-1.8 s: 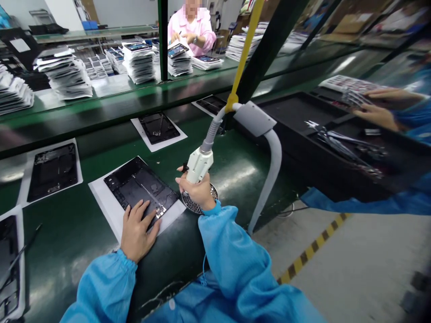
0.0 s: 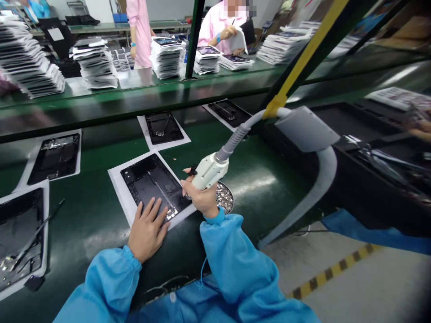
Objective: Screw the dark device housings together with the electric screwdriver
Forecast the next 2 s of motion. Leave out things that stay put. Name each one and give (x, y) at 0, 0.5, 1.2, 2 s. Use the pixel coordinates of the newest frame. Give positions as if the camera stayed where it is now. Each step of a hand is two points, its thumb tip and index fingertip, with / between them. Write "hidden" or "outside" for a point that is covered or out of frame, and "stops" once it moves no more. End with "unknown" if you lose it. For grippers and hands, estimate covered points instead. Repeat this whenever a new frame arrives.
white electric screwdriver: (209, 172) (205, 174) (185, 176) (195, 180)
dark device housing on white sheet: (155, 188) (155, 191) (107, 149) (89, 148)
left hand: (167, 222)/(168, 208) (140, 214)/(130, 227) (77, 155)/(71, 155) (112, 182)/(110, 177)
right hand: (181, 180)/(182, 178) (181, 181)/(181, 178) (173, 183)/(174, 183) (179, 186)/(177, 181)

